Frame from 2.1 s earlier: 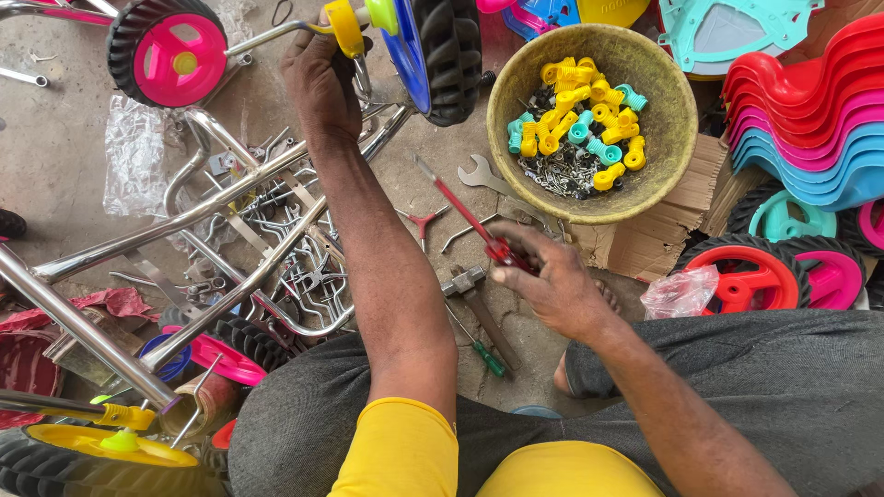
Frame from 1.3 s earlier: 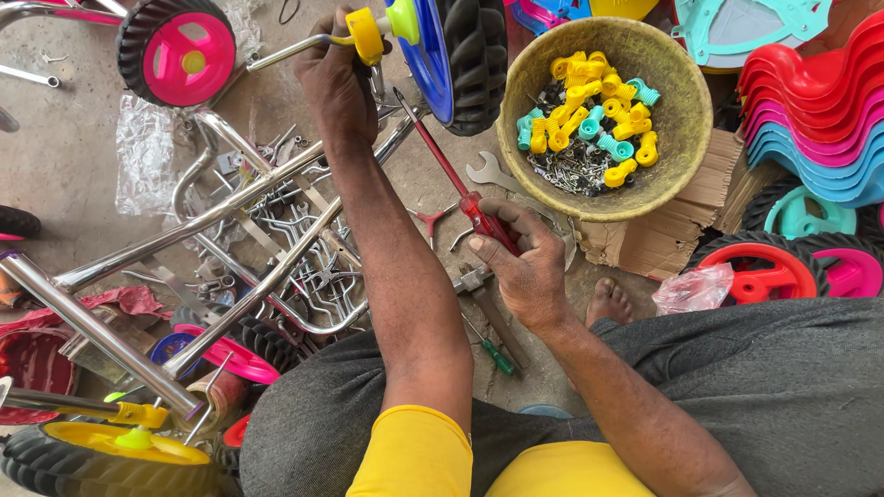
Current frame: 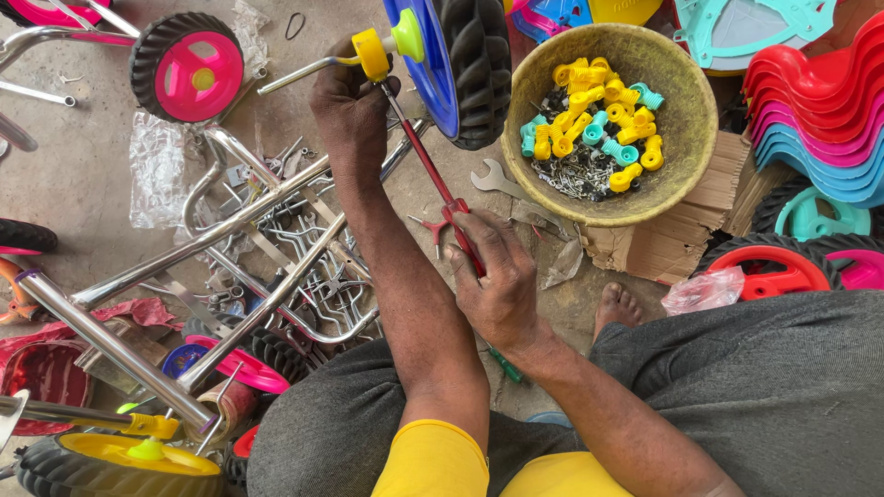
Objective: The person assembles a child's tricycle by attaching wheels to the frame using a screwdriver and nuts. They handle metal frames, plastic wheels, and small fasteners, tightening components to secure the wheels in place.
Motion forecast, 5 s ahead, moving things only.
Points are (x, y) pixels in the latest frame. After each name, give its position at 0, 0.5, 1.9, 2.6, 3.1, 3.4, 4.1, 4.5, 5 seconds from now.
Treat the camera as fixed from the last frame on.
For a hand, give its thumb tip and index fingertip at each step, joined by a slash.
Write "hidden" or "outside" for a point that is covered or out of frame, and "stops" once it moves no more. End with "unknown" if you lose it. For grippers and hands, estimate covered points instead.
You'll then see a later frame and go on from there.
red-handled screwdriver: (442, 191) (450, 205) (458, 208) (458, 210) (457, 208) (441, 200) (435, 196) (442, 198) (443, 195)
chrome tricycle frame with blue wheel: (435, 69) (445, 61) (465, 72) (464, 75) (451, 74) (434, 72) (434, 68) (444, 67) (446, 71)
left hand: (393, 78)/(364, 36) (379, 84)/(374, 45) (393, 48)/(402, 57) (373, 56)/(392, 53) (389, 91)/(392, 70) (386, 91)/(374, 66) (388, 88)/(360, 56) (402, 94)/(382, 64) (402, 95)/(385, 72)
right hand: (448, 248)/(460, 215) (480, 230)/(467, 217) (486, 241)/(467, 239) (475, 246)/(467, 245) (503, 240)/(460, 231) (455, 240)/(465, 206) (454, 240)/(452, 217) (464, 232)/(431, 240) (465, 230)/(470, 214)

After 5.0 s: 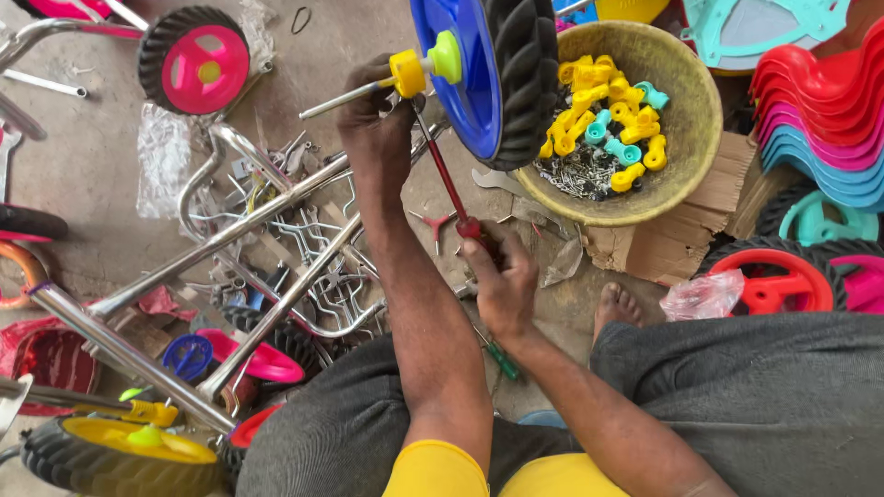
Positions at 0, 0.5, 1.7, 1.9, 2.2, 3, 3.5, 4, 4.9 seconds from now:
red-handled screwdriver: (457, 204) (455, 209) (448, 205) (444, 206) (442, 201) (452, 203) (451, 203) (466, 217) (459, 270)
chrome tricycle frame with blue wheel: (467, 75) (456, 68) (446, 66) (445, 64) (437, 61) (457, 65) (461, 64) (457, 59) (452, 81)
left hand: (419, 97)/(402, 73) (410, 94)/(395, 64) (391, 92)/(382, 61) (389, 94)/(383, 63) (388, 89)/(379, 58) (401, 87)/(392, 54) (404, 89)/(396, 53) (390, 93)/(379, 45) (323, 58)/(392, 65)
right hand: (479, 241)/(485, 224) (478, 245)/(447, 249) (459, 242)/(480, 212) (475, 236)/(455, 238) (468, 236)/(442, 236) (475, 232)/(475, 219) (461, 244)/(467, 216) (507, 218)/(457, 223) (625, 154)/(658, 130)

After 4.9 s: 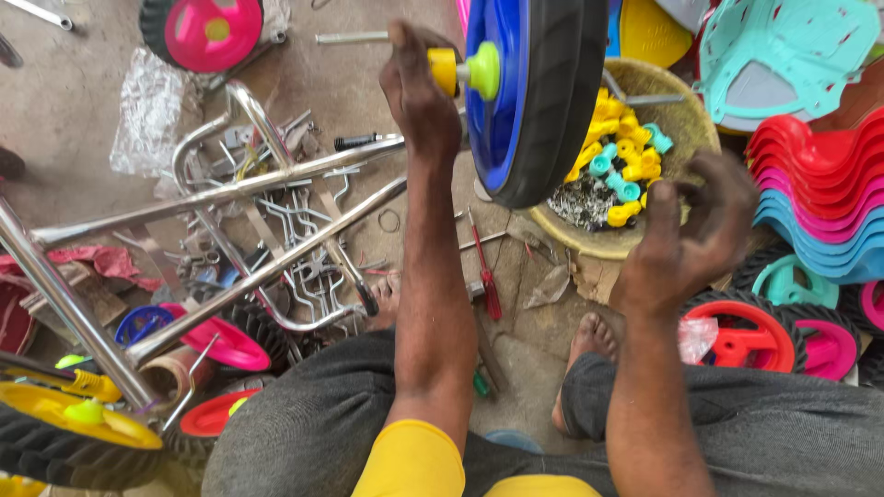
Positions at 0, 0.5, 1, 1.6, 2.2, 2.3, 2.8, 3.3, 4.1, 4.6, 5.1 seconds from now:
red-handled screwdriver: (485, 271) (485, 271) (494, 258) (471, 211) (481, 203) (483, 202) (480, 215) (487, 227) (496, 264) stops
chrome tricycle frame with blue wheel: (508, 83) (513, 70) (507, 79) (508, 74) (511, 74) (512, 73) (510, 64) (489, 60) (491, 100) (494, 69) (507, 75)
left hand: (393, 35)/(450, 56) (405, 78)/(432, 58) (456, 99)/(438, 61) (452, 99)/(444, 50) (459, 94)/(445, 54) (461, 93)/(446, 54) (442, 104)/(442, 57) (397, 81)/(415, 52) (402, 46)/(416, 50) (420, 5)/(421, 16) outside
right hand: (664, 181)/(697, 163) (615, 164)/(624, 161) (486, 266)/(499, 260) (463, 263)/(481, 216) (472, 243)/(490, 197) (471, 242)/(490, 195) (503, 222)/(470, 209) (500, 240)/(479, 230) (566, 127)/(585, 124) (553, 171)/(556, 168) (543, 206)/(532, 203)

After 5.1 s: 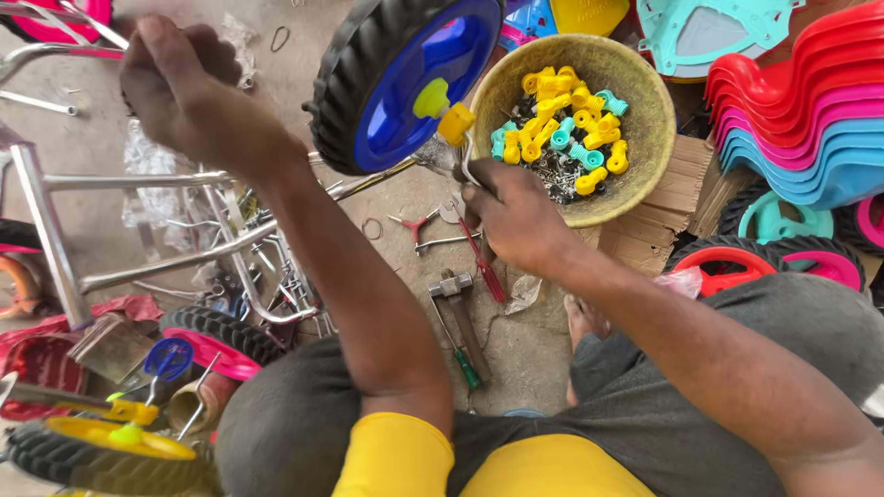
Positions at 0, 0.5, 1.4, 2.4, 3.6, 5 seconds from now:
chrome tricycle frame with blue wheel: (412, 90) (396, 110) (386, 124) (413, 160) stops
left hand: (160, 45)/(184, 45) (275, 42)/(297, 86) (463, 210)/(472, 217) (764, 199)/(755, 195) (692, 278)/(690, 274) (702, 261)/(696, 263)
right hand: (471, 191)/(465, 192) (419, 232)/(408, 230) (450, 257)/(449, 216) (766, 346)/(787, 331) (571, 331)/(592, 323) (766, 350)/(747, 355)

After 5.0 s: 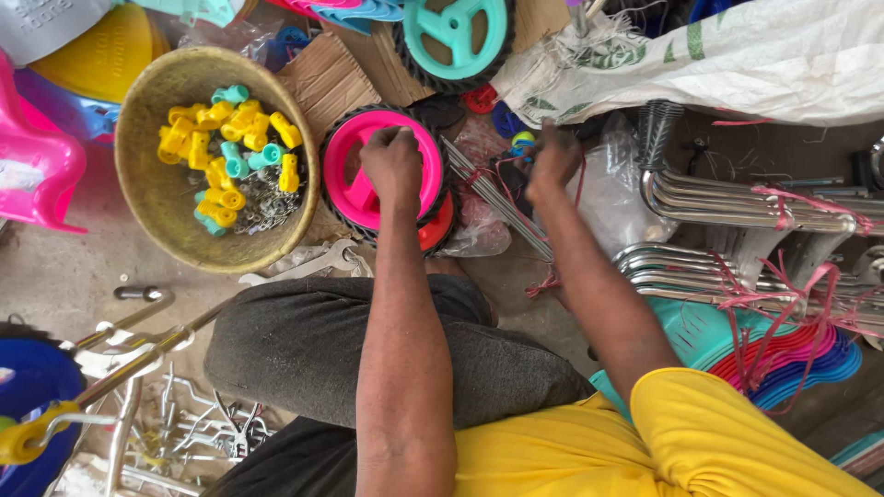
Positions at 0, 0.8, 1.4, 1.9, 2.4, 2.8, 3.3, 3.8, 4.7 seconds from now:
white woven sack: (718, 62) hidden hidden outside outside outside (511, 191) stops
round blue plastic pedal: hidden (534, 112) (534, 112) (534, 112) (534, 112) (534, 112) (514, 82) (478, 193) outside
left hand: (406, 128)/(410, 130) (456, 132)/(455, 124) (482, 115)/(480, 105) outside outside outside (492, 8)/outside (252, 135)/(254, 115) (158, 493)/(190, 456)

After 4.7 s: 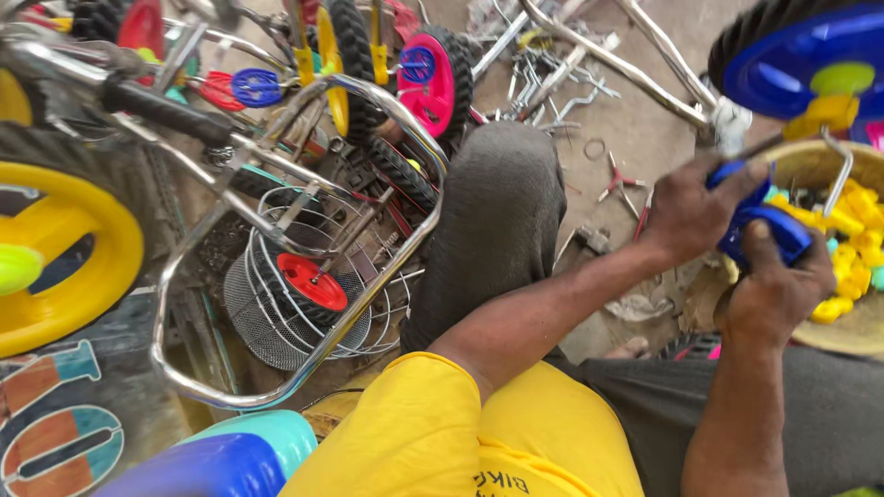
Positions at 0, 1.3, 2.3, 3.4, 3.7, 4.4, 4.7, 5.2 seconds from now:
round blue plastic pedal: (768, 235) (819, 234) (842, 249) (807, 256) (772, 259) (812, 252) (851, 252) (849, 236)
round blue plastic pedal: (735, 186) (735, 239) (709, 291) stops
left hand: (762, 169)/(738, 185) (747, 207)/(756, 213) (792, 256)/(791, 248) (790, 256)/(780, 255) (744, 250)/(736, 256) (795, 256)/(784, 232) (827, 254)/(820, 229) (824, 224)/(807, 209)
right hand: (752, 229)/(769, 220) (812, 227)/(830, 216) (835, 261)/(841, 256) (778, 289)/(776, 284) (753, 291)/(757, 293) (836, 291)/(829, 289) (834, 275)/(829, 272) (821, 268)/(818, 264)

